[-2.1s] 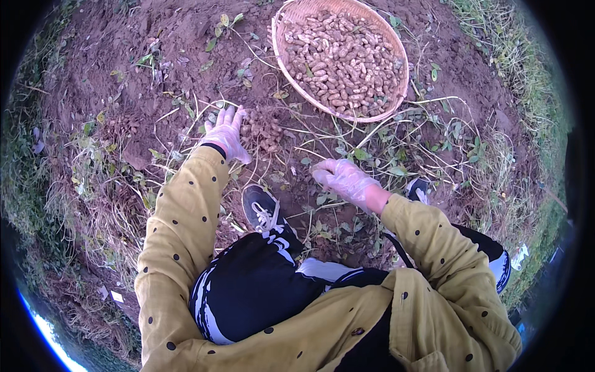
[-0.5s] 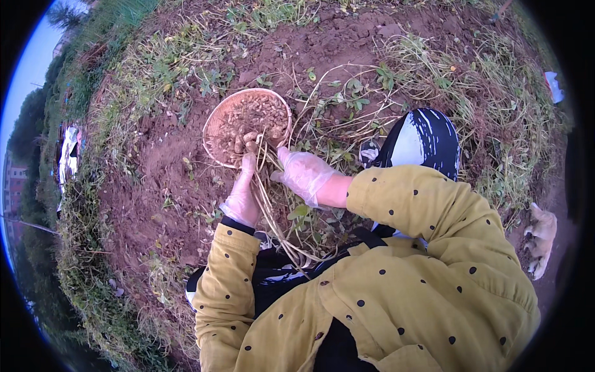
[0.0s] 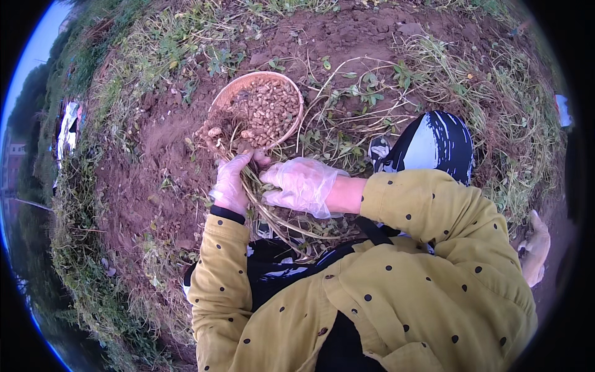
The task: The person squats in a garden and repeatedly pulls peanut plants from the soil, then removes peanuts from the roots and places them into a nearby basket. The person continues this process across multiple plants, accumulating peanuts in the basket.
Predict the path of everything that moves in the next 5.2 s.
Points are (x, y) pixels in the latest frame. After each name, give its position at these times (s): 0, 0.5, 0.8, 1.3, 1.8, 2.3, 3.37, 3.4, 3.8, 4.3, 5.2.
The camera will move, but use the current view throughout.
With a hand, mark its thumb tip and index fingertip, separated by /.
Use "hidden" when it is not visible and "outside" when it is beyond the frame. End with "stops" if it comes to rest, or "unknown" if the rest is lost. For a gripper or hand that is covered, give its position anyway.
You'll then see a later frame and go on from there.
uprooted peanut plant: (236, 153) (237, 141) (242, 153) (210, 162) (210, 166) (220, 165) (217, 161) (210, 163) (204, 163) (213, 161) (225, 154)
peanut pod: hidden hidden (239, 139) (289, 131) hidden hidden (297, 60) (290, 61) hidden hidden hidden
left hand: (249, 153)/(254, 150) (259, 149)/(257, 141) (261, 160)/(264, 165) (214, 161)/(222, 182) (220, 161)/(226, 181) (232, 161)/(237, 176) (226, 163)/(232, 181) (217, 164)/(223, 184) (202, 164)/(222, 148) (223, 157)/(228, 174) (242, 154)/(244, 153)
right hand: (276, 199)/(272, 184) (247, 160)/(269, 135) (262, 161)/(268, 151) (262, 110)/(273, 140) (270, 145)/(264, 146) (265, 160)/(271, 154) (266, 60)/(268, 78) (272, 40)/(274, 60) (237, 95)/(243, 77) (235, 162)/(248, 160) (245, 152)/(253, 148)

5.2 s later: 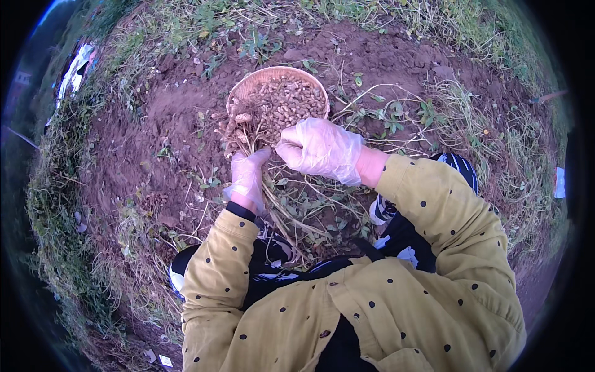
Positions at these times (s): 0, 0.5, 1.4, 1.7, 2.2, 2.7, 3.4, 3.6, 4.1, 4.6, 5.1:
uprooted peanut plant: (250, 144) (270, 149) (273, 151) (265, 144) (258, 147) (269, 147) (274, 148) (272, 149) (220, 142) (201, 152) (202, 149)
left hand: (268, 149)/(269, 148) (289, 168)/(280, 160) (292, 164)/(275, 164) (287, 155)/(277, 161) (278, 162)/(269, 170) (284, 158)/(276, 160) (282, 169)/(275, 168) (279, 166)/(273, 165) (241, 149)/(230, 152) (217, 148)/(221, 152) (221, 153)/(216, 145)
right hand: (283, 149)/(290, 147) (282, 140)/(279, 116) (284, 129)/(284, 126) (318, 78)/(313, 79) (265, 83)/(272, 75) (289, 85)/(286, 92) (286, 154)/(287, 146) (283, 145)/(288, 152) (288, 80)/(289, 68) (307, 194)/(302, 194) (317, 199)/(315, 196)

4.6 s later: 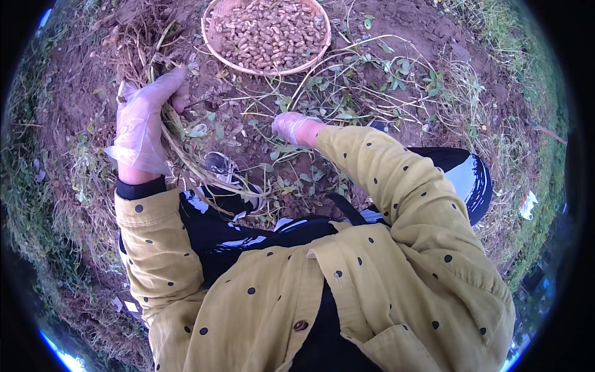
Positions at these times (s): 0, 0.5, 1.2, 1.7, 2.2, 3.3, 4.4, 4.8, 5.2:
uprooted peanut plant: (154, 79) (156, 74) (252, 78) (284, 67) (254, 66) (250, 67) (251, 65) (240, 58) (134, 67)
left hand: (177, 73)/(183, 79) (183, 80)/(178, 67) (274, 98)/(282, 105) (294, 93)/(292, 83) (269, 89)/(266, 68) (246, 61)/(246, 59) (267, 82)/(260, 75) (258, 69)/(257, 58) (136, 59)/(133, 66)
right hand: (285, 135)/(278, 133) (293, 140)/(291, 137) (299, 101)/(273, 102) (296, 101)/(291, 71) (268, 121)/(270, 103) (266, 111)/(280, 109) (289, 67)/(289, 36) (288, 48)/(282, 33) (292, 26)/(293, 28)

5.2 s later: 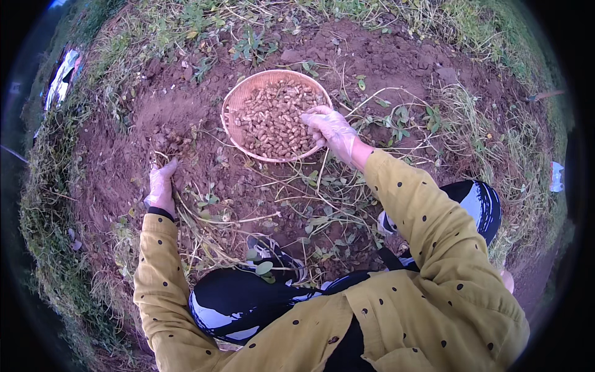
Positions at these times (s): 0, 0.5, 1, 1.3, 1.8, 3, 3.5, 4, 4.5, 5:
uprooted peanut plant: (175, 166) (215, 169) (222, 165) (231, 158) (229, 163) (228, 170) (228, 170) (230, 168) (238, 163) (208, 183)
left hand: (175, 159)/(173, 164) (213, 163)/(217, 167) (225, 162)/(229, 165) (239, 163)/(236, 161) (237, 171)/(231, 159) (219, 161)/(234, 168) (218, 158)/(235, 167) (222, 159)/(238, 165) (233, 158)/(245, 169) (196, 173)/(210, 180)
right hand: (300, 118)/(301, 119) (288, 141)/(282, 117) (267, 110)/(263, 94) (233, 147)/(240, 135) (263, 134)/(265, 145) (257, 141)/(261, 140) (239, 154)/(241, 146) (233, 165)/(237, 160) (241, 168)/(244, 169) (271, 120)/(271, 110)

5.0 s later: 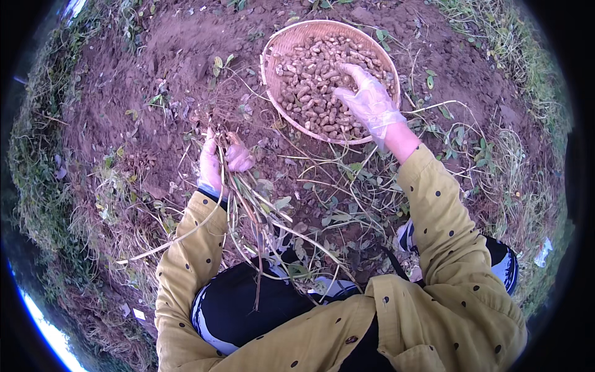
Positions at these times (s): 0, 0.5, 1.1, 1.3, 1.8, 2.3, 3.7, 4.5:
uprooted peanut plant: (223, 147) (243, 148) (241, 146) (256, 143) (260, 140) (256, 148) (266, 159) (258, 142)
left hand: (209, 129)/(228, 144) (226, 131)/(256, 140) (234, 133)/(247, 145) (253, 137)/(265, 140) (271, 150)/(268, 133) (255, 156)/(235, 127) (253, 171)/(258, 146) (247, 136)/(249, 125)
right hand: (338, 90)/(340, 76) (254, 165)/(261, 166) (324, 114)/(326, 103) (277, 136)/(276, 125) (269, 149)/(285, 140) (317, 114)/(319, 105) (301, 125)/(300, 117) (272, 125)/(279, 123)

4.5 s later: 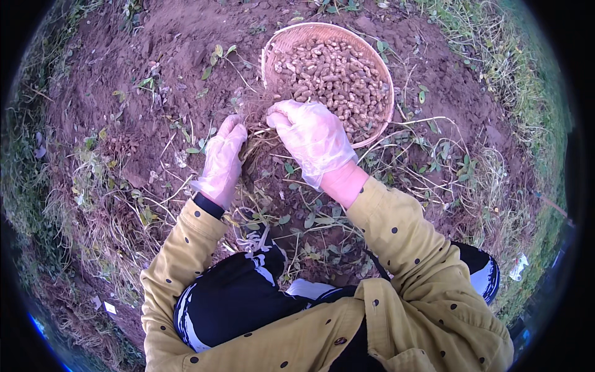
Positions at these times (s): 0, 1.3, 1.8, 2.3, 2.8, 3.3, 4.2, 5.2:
uprooted peanut plant: (255, 135) (233, 155) (252, 170) (423, 233) (444, 221) (445, 211) (429, 234) hidden
left hand: (244, 128)/(246, 117) (210, 142)/(226, 152) (236, 170)/(260, 137) (392, 253)/(415, 217) (447, 262)/(452, 236) (415, 257)/(410, 224) (446, 258)/(462, 244) outside/(288, 293)
right hand: (276, 119)/(282, 118) (342, 105)/(338, 105) (287, 168)/(299, 151) (459, 231)/(452, 194) (417, 255)/(450, 210) (445, 235)/(442, 204) (435, 253)/(436, 223) (546, 225)/(548, 210)

